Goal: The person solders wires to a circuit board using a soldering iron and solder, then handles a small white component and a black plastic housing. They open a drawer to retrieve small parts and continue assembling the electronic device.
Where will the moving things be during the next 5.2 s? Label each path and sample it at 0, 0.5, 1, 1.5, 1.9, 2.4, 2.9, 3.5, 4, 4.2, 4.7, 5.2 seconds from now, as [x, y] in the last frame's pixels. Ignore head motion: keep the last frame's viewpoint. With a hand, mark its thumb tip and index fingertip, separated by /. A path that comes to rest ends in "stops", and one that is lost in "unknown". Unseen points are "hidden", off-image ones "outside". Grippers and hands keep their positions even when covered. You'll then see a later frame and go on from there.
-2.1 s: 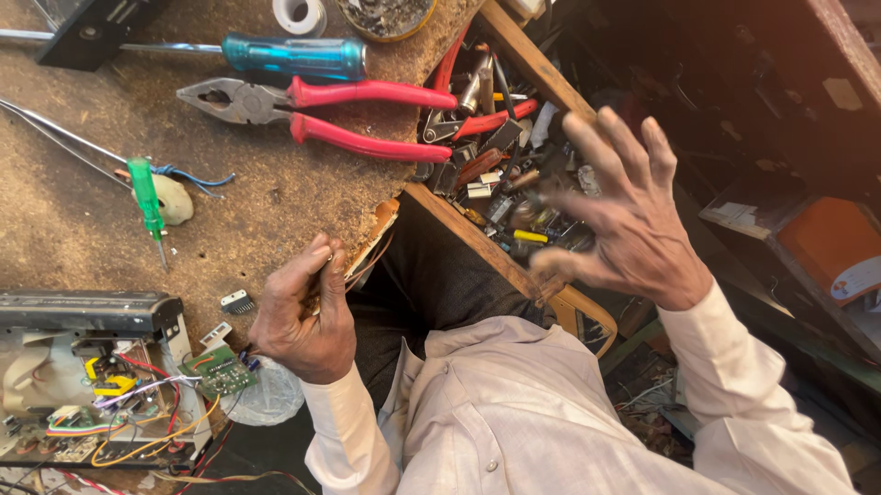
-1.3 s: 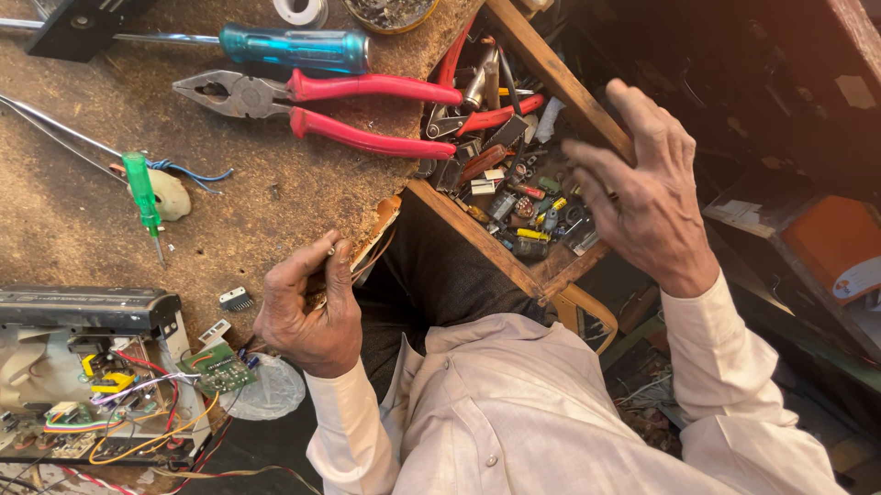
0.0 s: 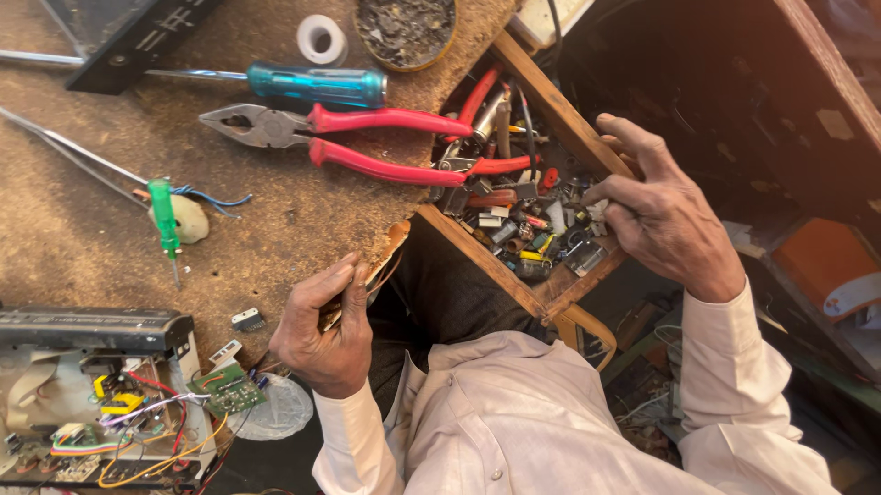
small metal screw: hidden hidden hidden hidden hidden hidden [483, 325] [407, 364] [418, 369] [414, 375] [409, 377] [395, 396]
left hand: [365, 269]/[346, 275] [366, 266]/[341, 273] [367, 266]/[347, 265] [357, 266]/[338, 268] [346, 252]/[301, 229] [329, 254]/[314, 235] [417, 364]/[402, 349] [405, 381]/[370, 387] [411, 395]/[384, 407] [402, 396]/[376, 414] stops
right hand: [613, 208]/[593, 202] [603, 206]/[580, 175] [593, 197]/[582, 165] [583, 184]/[567, 170] [557, 200]/[561, 190] [582, 284]/[575, 268] [494, 333]/[491, 319] [423, 356]/[420, 351] [433, 359]/[428, 344] [429, 361]/[424, 347] [419, 370]/[420, 348] [401, 354]/[425, 356]

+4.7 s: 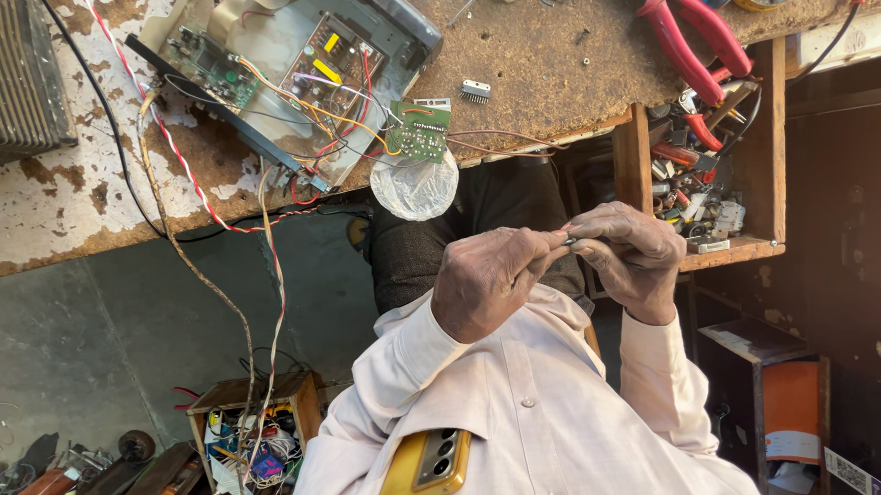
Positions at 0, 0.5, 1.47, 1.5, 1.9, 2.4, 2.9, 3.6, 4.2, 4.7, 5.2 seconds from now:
small metal screw: [571, 241] [565, 243] hidden hidden hidden [489, 238] hidden hidden hidden [551, 205] [565, 186]
left hand: [562, 253]/[550, 244] [554, 251]/[535, 250] [502, 235]/[501, 208] [501, 232]/[502, 205] [493, 226]/[498, 205] [478, 243]/[489, 227] [413, 234]/[424, 239] [358, 229]/[377, 232] [478, 235]/[478, 225] [497, 104]/[482, 98] [447, 69]/[428, 51]
right hand: [567, 244]/[577, 229] [591, 215]/[578, 237] [544, 207]/[534, 233] [535, 209]/[529, 229] [501, 232]/[502, 214] [486, 247]/[494, 230] [415, 249]/[425, 234] [370, 233]/[386, 214] [481, 227]/[511, 209] [555, 203]/[566, 194] [571, 187]/[576, 175]

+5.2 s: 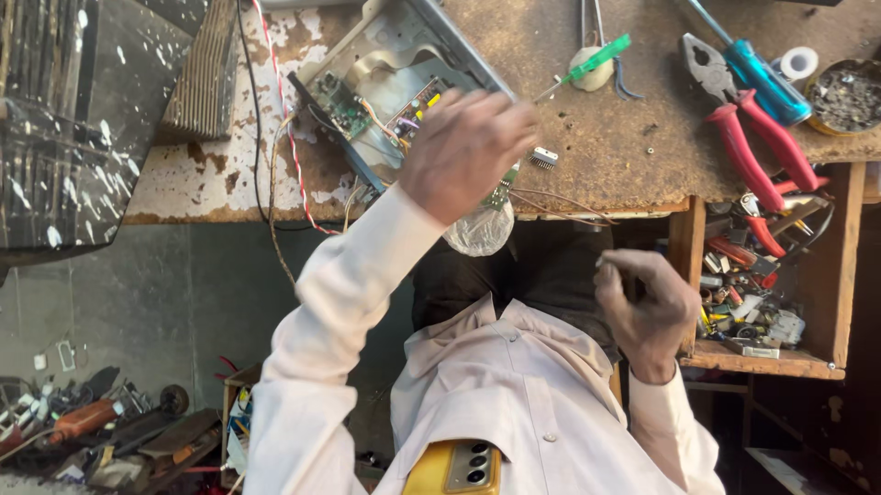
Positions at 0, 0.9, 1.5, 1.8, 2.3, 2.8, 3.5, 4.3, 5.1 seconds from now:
small circuit board with metal heat sink: [501, 186] [489, 192] [484, 192] [479, 194] [471, 194] [469, 193] [475, 194] [471, 195] [465, 192]
small metal screw: [600, 261] hidden hidden hidden hidden hidden [526, 194] [534, 184] hidden
left hand: [526, 143]/[515, 127] [512, 225]/[485, 180] [496, 222]/[474, 190] [484, 222]/[467, 193] [458, 204]/[459, 202] [454, 207]/[455, 200] stops
right hand: [605, 264]/[612, 254] [534, 183]/[531, 174] [499, 223]/[504, 204] [475, 232]/[472, 212] [504, 208]/[499, 201] [487, 205]/[484, 190] [538, 195]/[534, 185] [540, 190]/[543, 174] [474, 213]/[477, 188]

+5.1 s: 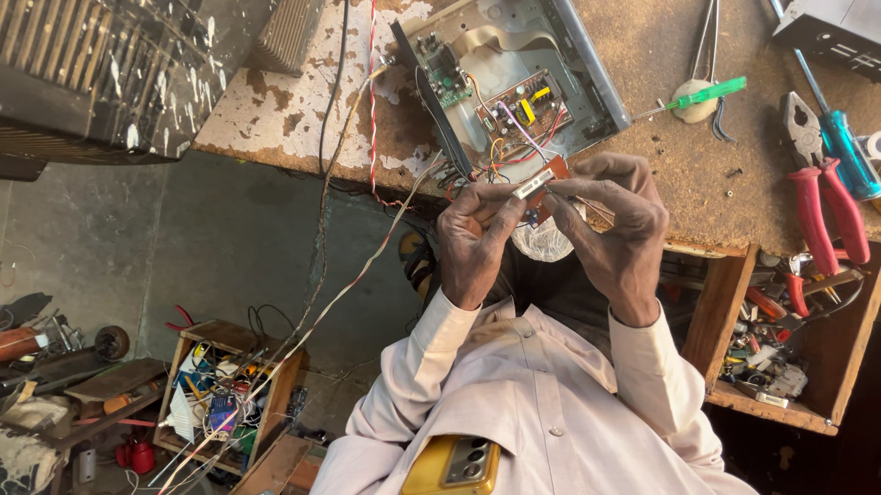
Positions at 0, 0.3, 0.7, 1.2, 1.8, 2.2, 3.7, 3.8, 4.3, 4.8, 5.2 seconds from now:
left hand: [517, 204]/[517, 193] [519, 204]/[519, 193] [522, 209]/[523, 195] [531, 214]/[525, 178] [528, 204]/[517, 198] [518, 205]/[510, 201] [514, 211]/[511, 214] [515, 210]/[512, 214] [517, 215]/[512, 217] [516, 211]/[512, 213] [531, 218]/[523, 216]
right hand: [546, 209]/[556, 185] [532, 211]/[544, 186] [537, 206]/[545, 188] [539, 207]/[544, 190] [534, 202]/[538, 187] [535, 207]/[539, 191] [533, 219]/[537, 204] [532, 220]/[538, 204] [535, 223]/[539, 205] [532, 219]/[534, 195] [532, 233]/[541, 204]

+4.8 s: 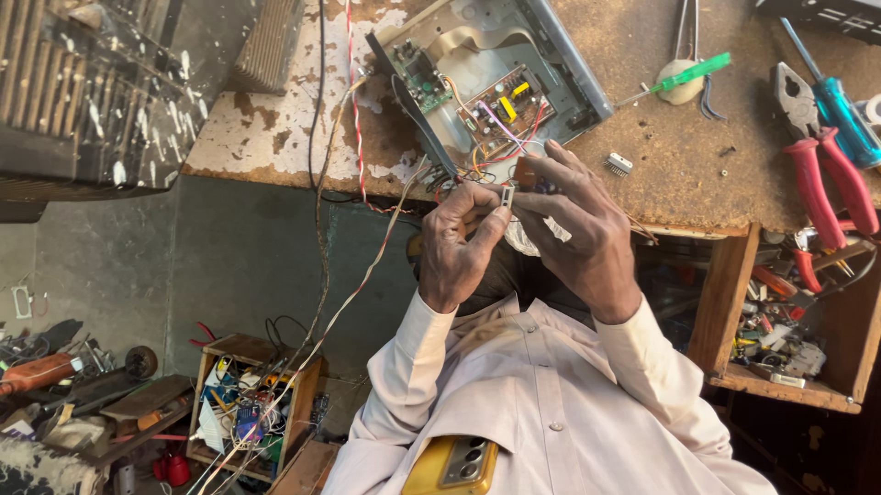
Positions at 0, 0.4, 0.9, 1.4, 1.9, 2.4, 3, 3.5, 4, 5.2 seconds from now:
small circuit board with metal heat sink: [520, 186] [529, 193] [578, 171] [559, 186] [560, 194] [563, 184] [554, 195] [554, 185] [558, 191] [554, 195]
left hand: [502, 211]/[498, 213] [515, 218]/[508, 216] [618, 183]/[606, 153] [656, 119]/[653, 123] [662, 135]/[647, 132] [543, 189]/[540, 177] [535, 205]/[526, 189] [533, 198]/[523, 184] [535, 203]/[520, 189] [533, 207]/[515, 193]
right hand: [518, 218]/[517, 195] [519, 233]/[524, 203] [576, 209]/[578, 189] [553, 211]/[557, 192] [561, 213]/[560, 184] [561, 212]/[568, 187] [549, 226]/[563, 203] [545, 218]/[558, 198] [552, 226]/[563, 196] [547, 233]/[554, 203]

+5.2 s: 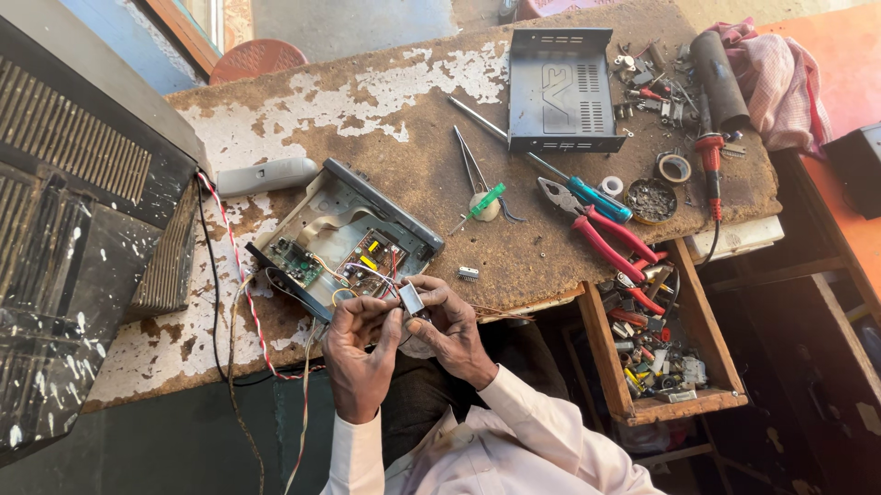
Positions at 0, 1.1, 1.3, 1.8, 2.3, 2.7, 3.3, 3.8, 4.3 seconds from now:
small circuit board with metal heat sink: [410, 300] [374, 312] [377, 315] [386, 314] [389, 318] [389, 317] [383, 311] [388, 304] [377, 307]
small green screwdriver: [485, 202] [485, 202] [480, 218] [485, 297] [425, 317] [421, 317] hidden hidden hidden
left hand: [399, 314]/[382, 308] [355, 324]/[354, 302] [361, 327]/[361, 305] [370, 327]/[368, 302] [372, 326]/[374, 302] [372, 325]/[376, 303] [370, 323]/[370, 304] [373, 322]/[369, 301] [365, 326]/[364, 301]
right hand: [414, 330]/[413, 306] [474, 230]/[475, 205] [483, 231]/[475, 219] [467, 307]/[479, 287] [428, 326]/[408, 307] [419, 328]/[400, 314] [388, 360]/[367, 337] [383, 358]/[361, 337] [386, 371]/[355, 351]

